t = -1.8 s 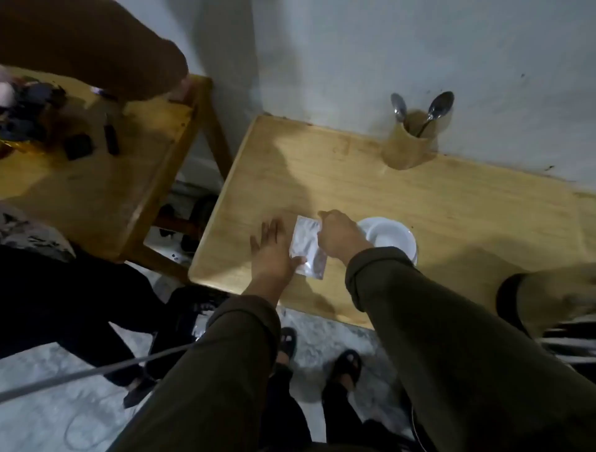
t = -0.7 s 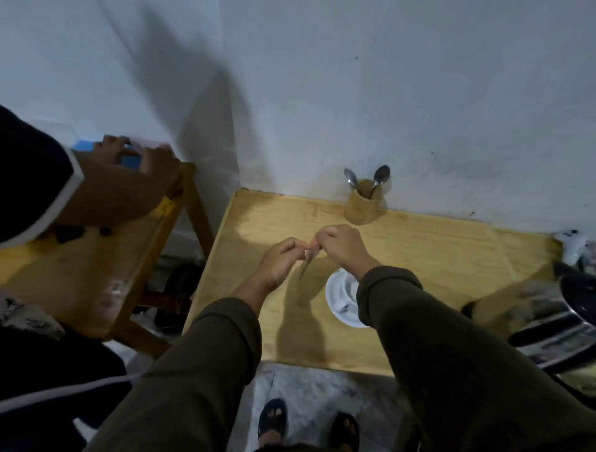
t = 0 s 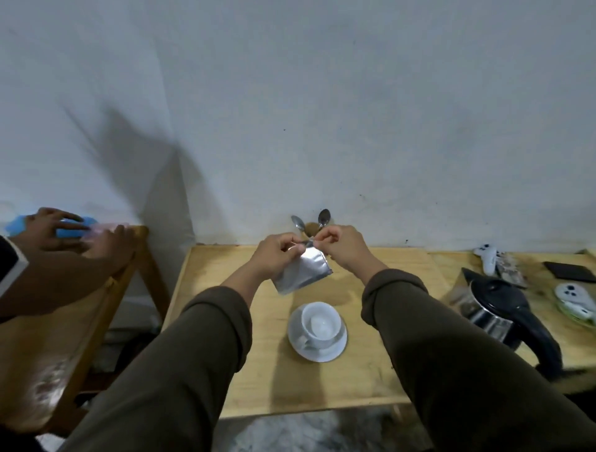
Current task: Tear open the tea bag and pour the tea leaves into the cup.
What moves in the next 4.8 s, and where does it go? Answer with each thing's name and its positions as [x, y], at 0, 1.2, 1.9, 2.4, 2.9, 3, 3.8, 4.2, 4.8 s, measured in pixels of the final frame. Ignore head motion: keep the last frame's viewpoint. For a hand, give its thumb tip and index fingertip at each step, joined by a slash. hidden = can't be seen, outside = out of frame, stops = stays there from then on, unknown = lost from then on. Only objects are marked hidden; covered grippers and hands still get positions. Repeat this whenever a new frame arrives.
silver foil tea sachet: [303, 270] [305, 271] [311, 299] [312, 325] [319, 311] [318, 309] [319, 302] [318, 302] [318, 310]
left hand: [304, 247]/[305, 248] [296, 247]/[307, 249] [301, 276]/[304, 286] [310, 309]/[296, 317] [299, 279]/[308, 311] [298, 275]/[307, 305] [301, 271]/[315, 304] [303, 271]/[317, 306] [307, 284]/[313, 304]
right hand: [316, 245]/[314, 242] [340, 259]/[342, 258] [345, 283]/[346, 283] [340, 321]/[330, 320] [338, 315]/[340, 318] [338, 314]/[341, 317] [331, 311]/[343, 314] [328, 311]/[331, 310] [327, 318]/[334, 315]

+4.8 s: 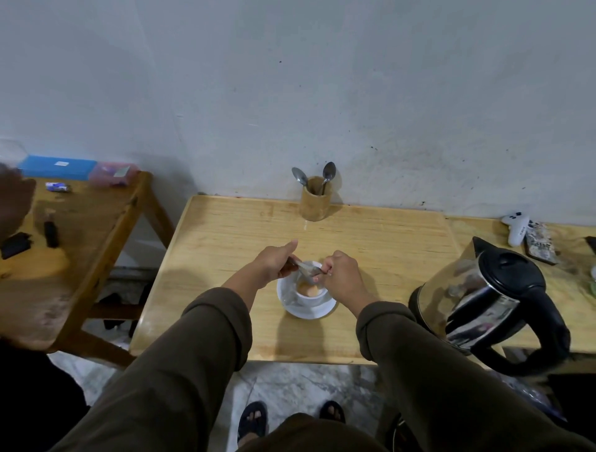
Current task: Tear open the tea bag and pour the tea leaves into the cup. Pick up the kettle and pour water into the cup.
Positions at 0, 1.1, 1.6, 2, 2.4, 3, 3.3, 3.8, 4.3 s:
silver foil tea sachet: [307, 268] [253, 287] [253, 291] [256, 284] [254, 296] stops
steel electric kettle with black handle: [484, 303] [484, 303] [484, 303] [484, 303] [484, 303] [471, 299] [469, 298] [410, 289] [381, 284]
left hand: [297, 242]/[301, 263] [242, 301]/[243, 297] [243, 307]/[245, 301] [266, 302]/[257, 288] [304, 320]/[286, 297] [322, 321]/[281, 298] stops
right hand: [315, 278]/[322, 276] [250, 298]/[253, 308] [258, 301]/[259, 314] [287, 279]/[282, 276] [389, 293]/[384, 277] [532, 338]/[545, 329] [536, 333]/[533, 317] [466, 277]/[462, 264] [404, 253]/[398, 242]

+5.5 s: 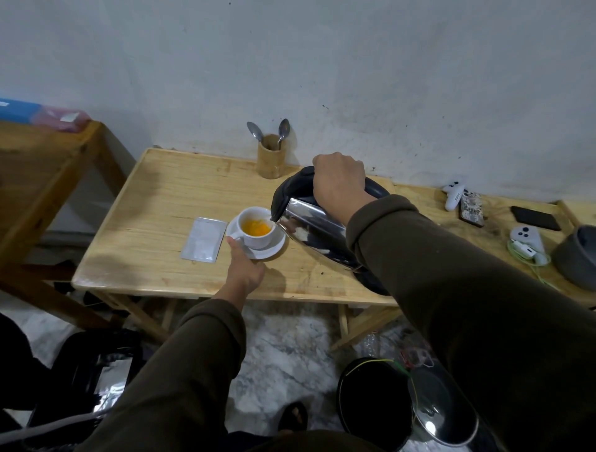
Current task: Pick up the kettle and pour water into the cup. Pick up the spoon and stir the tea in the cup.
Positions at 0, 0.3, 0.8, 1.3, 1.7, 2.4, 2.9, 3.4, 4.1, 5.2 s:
steel electric kettle with black handle: [321, 224] [322, 223] [324, 223] [324, 223] [336, 228] [404, 239] [402, 241] [400, 242] [405, 234] [405, 234]
left hand: [264, 262]/[226, 236] [265, 261]/[227, 236] [266, 260]/[226, 236] [267, 261]/[227, 236] [269, 260]/[228, 235] [272, 257]/[230, 235] [270, 256]/[228, 238] [261, 250]/[228, 238] [243, 233]/[230, 228] [235, 238]/[235, 236]
right hand: [322, 172]/[319, 169] [324, 173]/[322, 168] [325, 173]/[324, 168] [326, 173]/[327, 167] [360, 188]/[356, 183] [445, 254]/[447, 244] [438, 265]/[439, 259] [427, 263]/[445, 263] [316, 210]/[314, 218] [267, 136]/[270, 145]

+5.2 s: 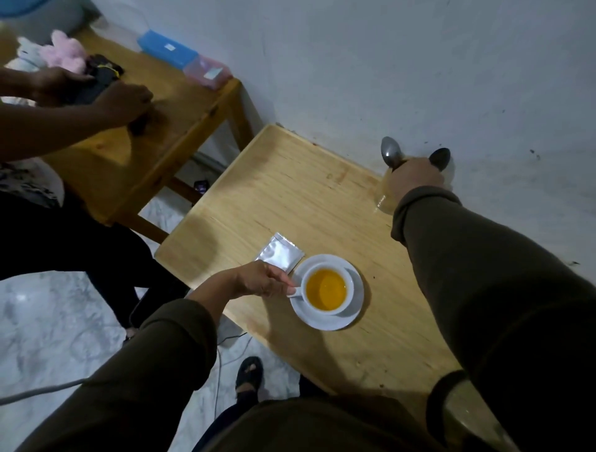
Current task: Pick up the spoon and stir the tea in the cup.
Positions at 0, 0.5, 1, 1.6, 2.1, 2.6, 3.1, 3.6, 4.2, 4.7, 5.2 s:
metal spoon: [393, 158] [410, 133] [347, 267] [320, 299] [324, 286] [333, 291] [337, 291] [337, 288] [333, 283] stops
right hand: [404, 164]/[405, 174] [414, 149]/[417, 145] [357, 257]/[357, 250] [319, 294]/[314, 294] [330, 278]/[326, 278] [343, 287]/[336, 284] [346, 285]/[337, 282] [346, 281]/[338, 280] [339, 279]/[332, 280] stops

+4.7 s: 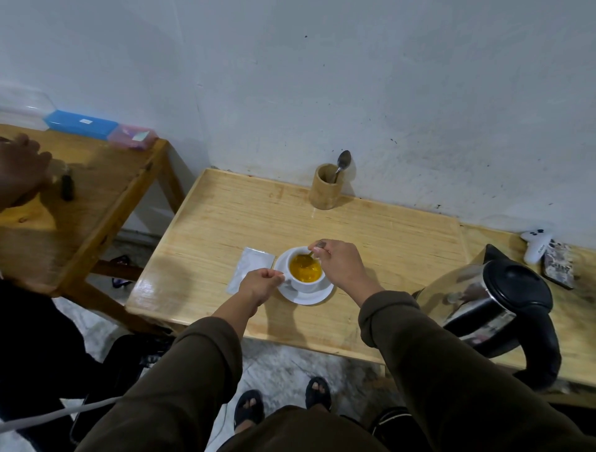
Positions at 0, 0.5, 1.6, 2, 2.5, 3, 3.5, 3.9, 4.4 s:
metal spoon: [313, 253] [312, 254] [308, 258] [310, 255] [312, 281] [316, 302] [357, 290] stops
right hand: [317, 246]/[310, 252] [317, 245]/[310, 253] [313, 252]/[307, 256] [316, 248]/[310, 251] [310, 280]/[309, 275] [323, 319]/[319, 315] [350, 310]/[351, 307] [355, 308]/[356, 306] [350, 304]/[356, 313]

